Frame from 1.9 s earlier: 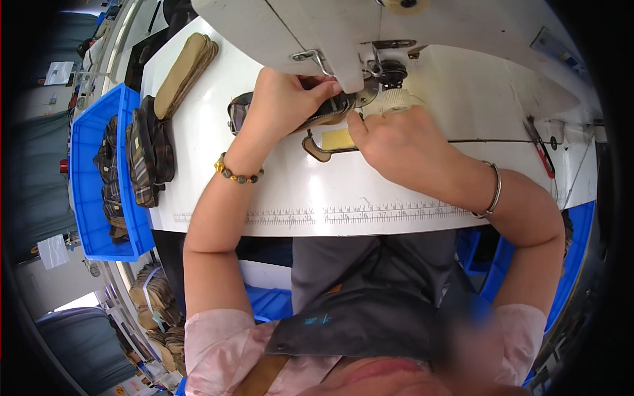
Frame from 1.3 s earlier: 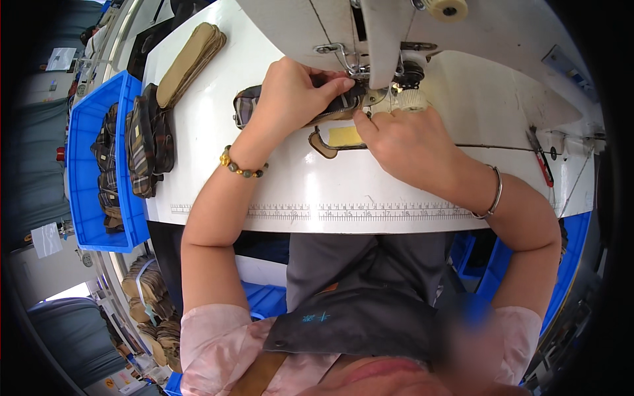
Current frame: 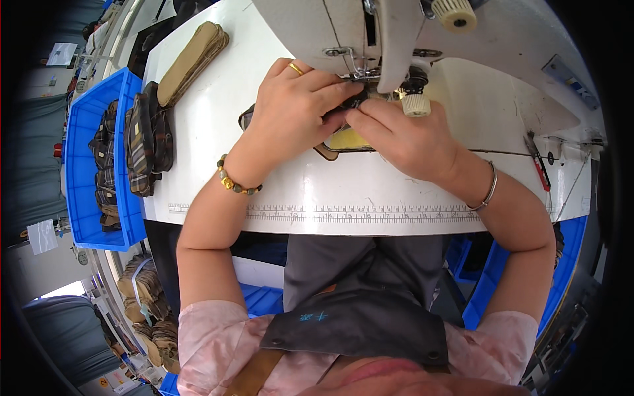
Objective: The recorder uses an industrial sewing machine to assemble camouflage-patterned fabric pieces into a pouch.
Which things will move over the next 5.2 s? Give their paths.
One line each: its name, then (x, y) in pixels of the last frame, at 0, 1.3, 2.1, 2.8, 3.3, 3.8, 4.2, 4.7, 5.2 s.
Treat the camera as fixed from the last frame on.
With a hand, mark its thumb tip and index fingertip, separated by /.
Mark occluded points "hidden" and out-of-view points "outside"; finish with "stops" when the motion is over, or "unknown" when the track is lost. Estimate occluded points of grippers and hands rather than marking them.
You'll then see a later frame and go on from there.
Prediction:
plaid zippered fabric pouch: (302, 112) (297, 113) (300, 113) (303, 121) (313, 143) (313, 138) (315, 140) (318, 141) (329, 146)
left hand: (335, 110)/(348, 101) (340, 109)/(357, 99) (335, 112)/(355, 105) (340, 103)/(353, 96) (339, 111)/(356, 97) (320, 102)/(347, 91) (325, 108)/(352, 95) (335, 112)/(354, 101) (343, 114)/(352, 93)
right hand: (365, 125)/(372, 125) (379, 135)/(378, 128) (382, 136)/(371, 120) (379, 127)/(378, 126) stops

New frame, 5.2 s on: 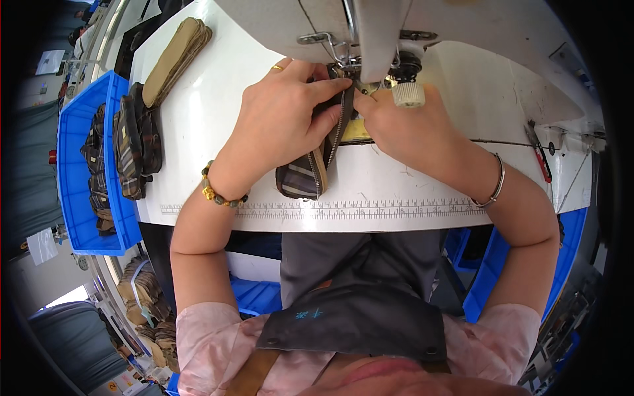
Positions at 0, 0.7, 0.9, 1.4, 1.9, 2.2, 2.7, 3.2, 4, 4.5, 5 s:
plaid zippered fabric pouch: (319, 139) (333, 143) (336, 142) (324, 126) (327, 132) (321, 128) (325, 125) (326, 124) (329, 104) (328, 101) (319, 81)
left hand: (331, 105)/(340, 82) (338, 104)/(346, 89) (333, 108)/(336, 95) (323, 151)/(294, 159) (321, 127)/(342, 114) (324, 140)/(345, 126) (323, 164)/(349, 138) (336, 165)/(351, 142) (329, 138)/(350, 127) (332, 136)/(350, 126) (329, 102)/(349, 91)
right hand: (370, 115)/(367, 112) (375, 119)/(373, 115) (377, 116)/(375, 112) (360, 190)/(364, 183) (364, 149)/(373, 149) (363, 171)/(371, 165) (367, 194)/(369, 179) (372, 198)/(369, 176) (373, 190)/(368, 165) (370, 186)/(363, 163) (362, 150)/(362, 132)

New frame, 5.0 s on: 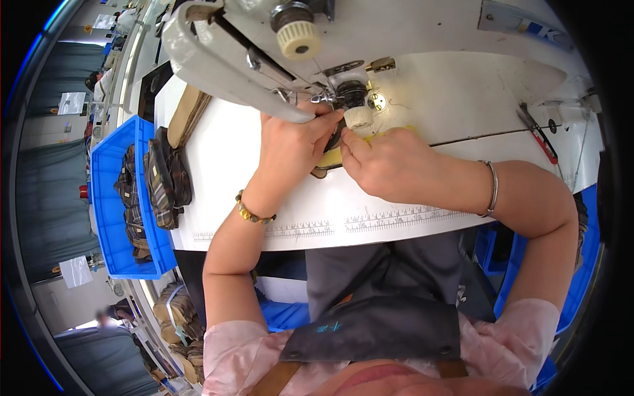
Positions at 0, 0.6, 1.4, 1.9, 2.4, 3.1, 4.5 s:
left hand: (329, 129)/(345, 116) (324, 152)/(336, 135) (323, 143)/(332, 135) (333, 139)/(342, 131) (335, 144)/(337, 138) (340, 145)/(342, 135) (331, 144)/(341, 135)

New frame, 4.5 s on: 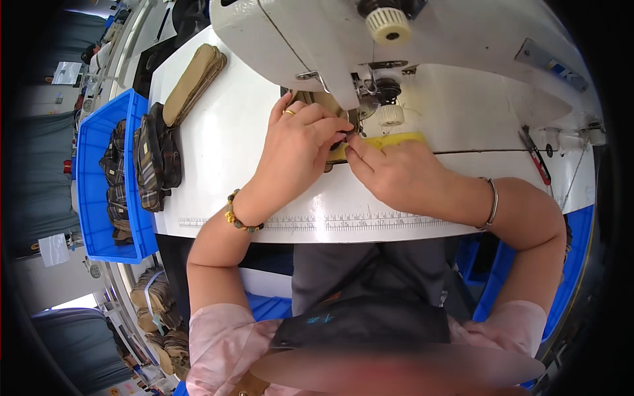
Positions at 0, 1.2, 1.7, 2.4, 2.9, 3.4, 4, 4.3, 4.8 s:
plaid zippered fabric pouch: (317, 107) (309, 101) (309, 99) (305, 96) (302, 98) (298, 100) (297, 85) (292, 79) (301, 67)
left hand: (332, 139)/(344, 132) (332, 122)/(346, 112) (335, 121)/(346, 110) (317, 130)/(334, 105) (312, 126)/(336, 102) (314, 129)/(335, 103) (304, 107)/(324, 86) (296, 98)/(317, 78) (291, 92)/(315, 77)
right hand: (370, 171)/(357, 152) (370, 154)/(354, 136) (370, 153)/(356, 136) (369, 149)/(355, 130) (372, 153)/(355, 131) (368, 153)/(353, 131) (351, 121)/(345, 113) (388, 114)/(377, 113) (443, 232)/(450, 212)

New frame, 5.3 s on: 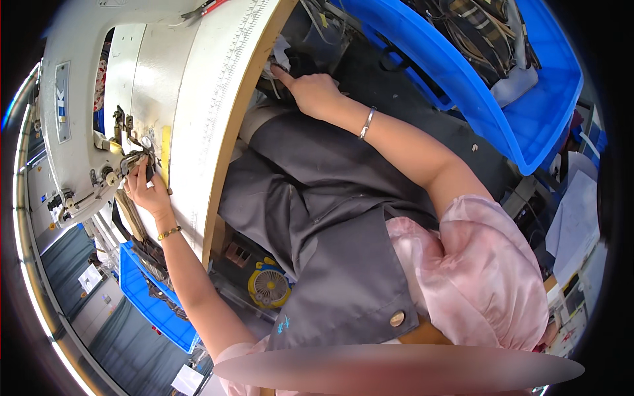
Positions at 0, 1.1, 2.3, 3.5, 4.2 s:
left hand: (151, 175)/(146, 156) (152, 170)/(148, 152) (164, 164)/(158, 149) (154, 172)/(150, 156) (155, 171)/(150, 154)
right hand: (304, 93)/(273, 63) (310, 78)/(282, 50) (301, 46)/(291, 28) (278, 36)/(280, 37) (275, 42)/(276, 35)

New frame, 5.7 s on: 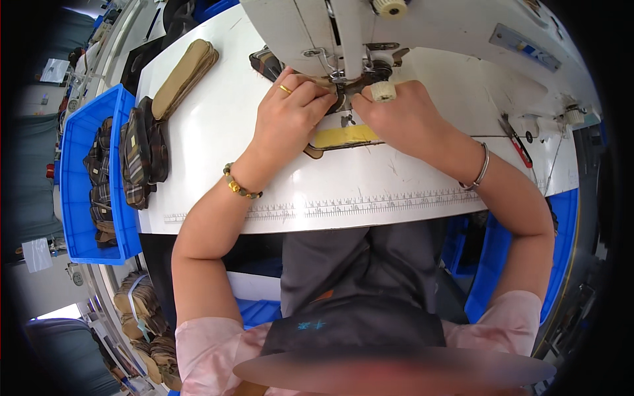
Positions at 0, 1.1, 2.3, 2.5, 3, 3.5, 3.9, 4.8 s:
plaid zippered fabric pouch: (295, 81) (293, 76) (285, 83) (284, 84) (285, 87) (277, 86) (271, 89) (276, 95)
left hand: (319, 109)/(330, 97) (317, 106)/(331, 98) (321, 110)/(330, 99) (319, 111)/(330, 101) (307, 114)/(323, 103) (312, 115)/(329, 102) (324, 120)/(332, 109) (317, 119)/(328, 104)
right hand: (367, 112)/(368, 111) (361, 107)/(355, 102) (367, 113)/(352, 102) (366, 119)/(365, 115) (367, 123)/(369, 121) (359, 123)/(363, 120) (364, 118)/(365, 117) (361, 115)/(361, 115)

